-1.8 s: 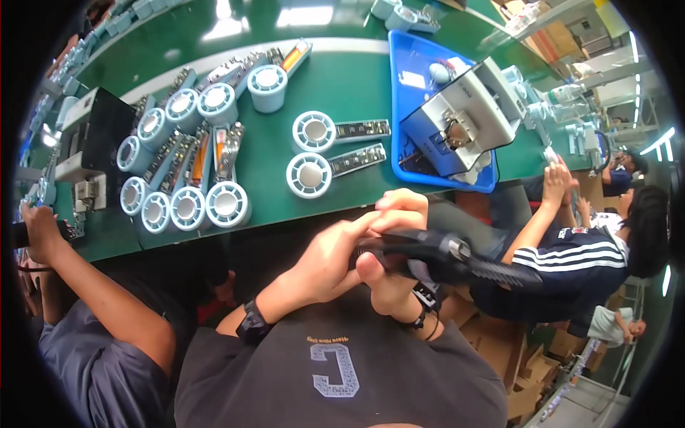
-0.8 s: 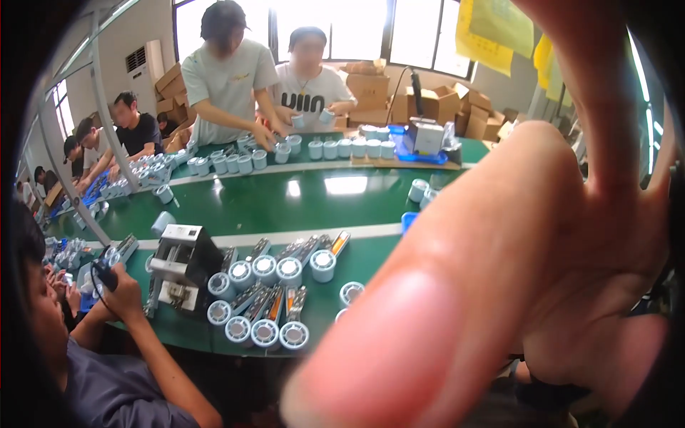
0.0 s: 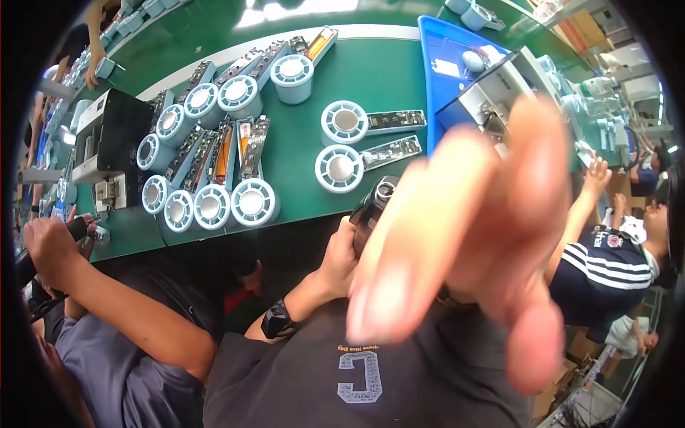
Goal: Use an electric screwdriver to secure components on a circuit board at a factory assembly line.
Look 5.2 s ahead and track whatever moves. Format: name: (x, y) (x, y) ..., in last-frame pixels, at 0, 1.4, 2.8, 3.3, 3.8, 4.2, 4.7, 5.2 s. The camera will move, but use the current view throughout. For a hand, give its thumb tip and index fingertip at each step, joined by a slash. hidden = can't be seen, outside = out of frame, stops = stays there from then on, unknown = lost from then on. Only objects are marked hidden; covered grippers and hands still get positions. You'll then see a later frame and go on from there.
black electric screwdriver: (370, 214) (388, 262) (390, 272) (381, 250) (462, 242) (501, 164) (477, 147) (485, 175)
pair of light blue handheld fans: (360, 143) (360, 143) outside outside stops
light blue handheld fan with exposed circuit board: (253, 180) (253, 180) (253, 180) (253, 180) (253, 180) (253, 180) (275, 195) (341, 162)
left hand: (384, 256)/(371, 221) (387, 268)/(382, 248) (388, 257)/(374, 252) (381, 258)/(373, 234) (430, 258)/(432, 227) (337, 218)/(315, 191) (298, 209)/(291, 206) (357, 194)/(356, 166)
right hand: (535, 409)/(478, 371) (414, 155)/(421, 132) (340, 7)/outside (427, 84)/(445, 81) (435, 267)/(435, 199) (503, 152)/(506, 107) (485, 154)/(492, 87) (481, 173)/(494, 126)

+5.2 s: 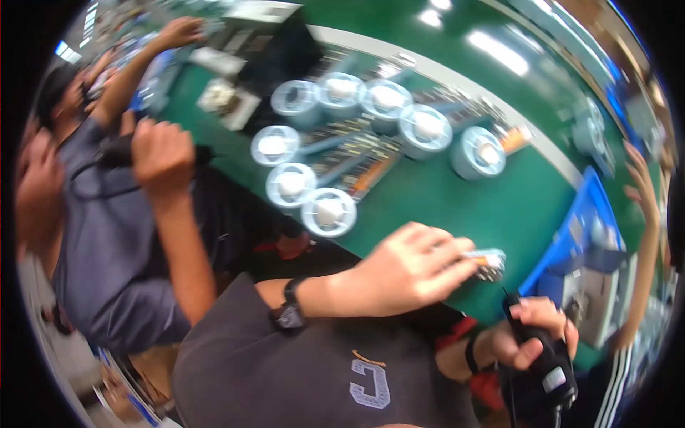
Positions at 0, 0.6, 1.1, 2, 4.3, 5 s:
black electric screwdriver: (541, 355) (556, 339) (540, 355) (538, 361) (549, 334) (591, 358)
light blue handheld fan with exposed circuit board: (466, 261) (460, 265) (471, 272) (474, 277) (480, 279) (471, 282)
left hand: (452, 287)/(471, 271) (449, 267)/(465, 254) (454, 276)/(470, 267) (457, 278)/(471, 269) (461, 282)/(480, 272) (457, 287)/(477, 275)
right hand: (541, 355)/(573, 326) (551, 348)/(585, 315) (548, 395)/(575, 349) (548, 406)/(574, 355) (557, 396)/(581, 324) unknown

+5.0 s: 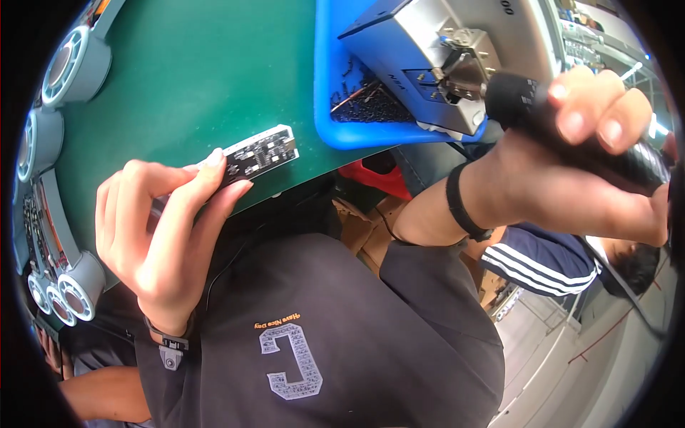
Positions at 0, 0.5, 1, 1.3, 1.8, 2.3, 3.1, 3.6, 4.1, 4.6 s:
black electric screwdriver: (578, 134) (457, 240) (431, 228) (434, 220) (587, 169) (538, 256) (309, 292) (374, 270) (588, 166) (430, 313)
light blue handheld fan with exposed circuit board: (225, 171) (235, 172) (238, 172) (240, 172) (248, 167) (228, 184) (247, 183) (218, 179) (215, 185) (231, 183)

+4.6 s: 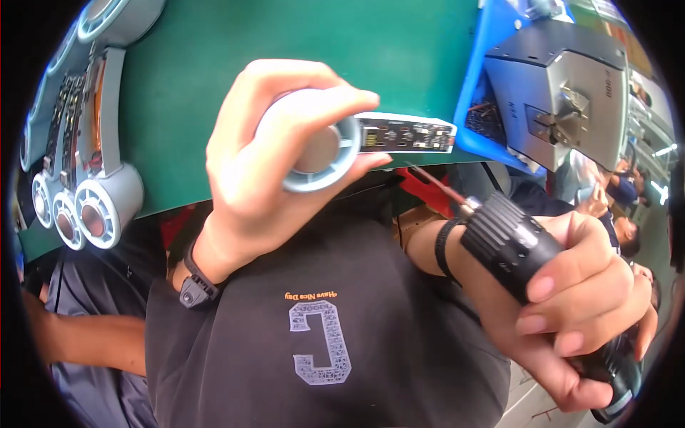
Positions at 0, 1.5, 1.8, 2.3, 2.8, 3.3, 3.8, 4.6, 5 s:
black electric screwdriver: (557, 289) (554, 282) (562, 254) (568, 236) (590, 105) (561, 228) (561, 241) (546, 233) (547, 235)
light blue handheld fan with exposed circuit board: (356, 139) outside (386, 6) stops
light blue handheld fan with exposed circuit board: hidden hidden hidden (175, 178) (211, 201) (348, 139) (395, 154) (373, 147) (363, 151)
left hand: (356, 150)/(360, 92) outside outside (226, 181)/(190, 167) (247, 178)/(233, 147) (366, 142)/(379, 121) (356, 161)/(387, 134) (338, 153)/(352, 147) (343, 158)/(368, 141)
right hand: (596, 399)/(636, 335) (576, 322)/(608, 261) (586, 280)/(605, 228) (599, 263)/(619, 199) (619, 60)/(604, 25) (593, 233)/(598, 176) (569, 240)/(582, 174) (571, 249)/(594, 185) (576, 281)/(596, 206)

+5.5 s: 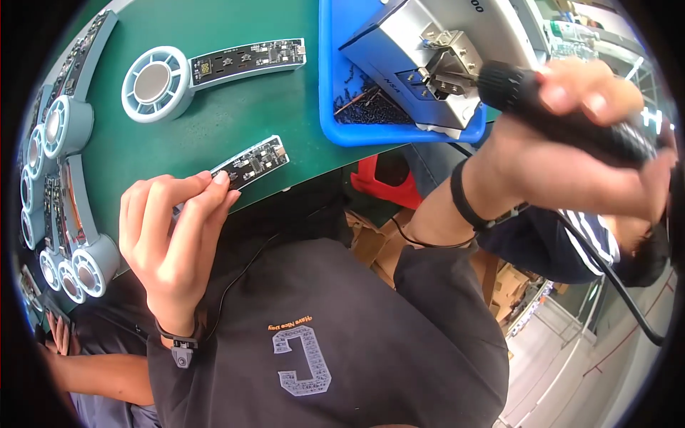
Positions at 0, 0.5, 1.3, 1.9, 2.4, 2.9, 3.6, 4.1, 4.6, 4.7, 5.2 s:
black electric screwdriver: (573, 118) (529, 173) (425, 186) (364, 185) (582, 201) (553, 124) (378, 225) (392, 232) (601, 163) (554, 99) (432, 262)
light blue handheld fan with exposed circuit board: (219, 182) (221, 179) (218, 177) (214, 182) (215, 184) (219, 181) (209, 185) (215, 183) (255, 166) (227, 170) (194, 194)
left hand: (226, 192)/(218, 182) (233, 188)/(226, 173) (239, 197)/(224, 179) (240, 200)/(225, 179) (229, 198)/(222, 184) (233, 190)/(223, 174) (230, 196)/(219, 184) (234, 193)/(226, 179) (262, 180)/(261, 162) (239, 183)/(239, 166) (238, 188)/(184, 157)

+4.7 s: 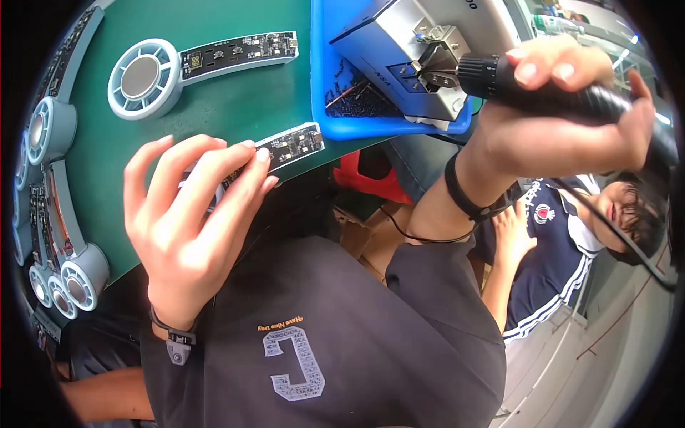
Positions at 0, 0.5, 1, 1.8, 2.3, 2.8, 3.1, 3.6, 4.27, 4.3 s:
black electric screwdriver: (562, 96) (487, 238) (388, 222) (538, 70) (499, 235) (337, 226) (296, 210) (405, 262) (516, 55) (505, 65)
light blue handheld fan with exposed circuit board: (246, 160) (230, 181) (232, 183) (217, 188) (231, 181) (235, 181) (235, 178) (213, 183) (209, 189) (208, 188)
left hand: (251, 178)/(256, 159) (249, 184)/(196, 146) (243, 185)/(197, 151) (240, 185)/(196, 155) (240, 176)/(205, 146) (238, 182)/(204, 150) (238, 185)/(207, 147) (235, 184)/(195, 153) (232, 186)/(189, 161) (233, 186)/(190, 160)
right hand: (649, 144)/(609, 80) (588, 379)/(631, 278) (571, 412)/(533, 228) (650, 111)/(578, 45) (587, 372)/(607, 255) outside/(346, 181) outside/(96, 158) (512, 395)/(520, 289) (649, 156)/(589, 74) (646, 151)/(583, 68)

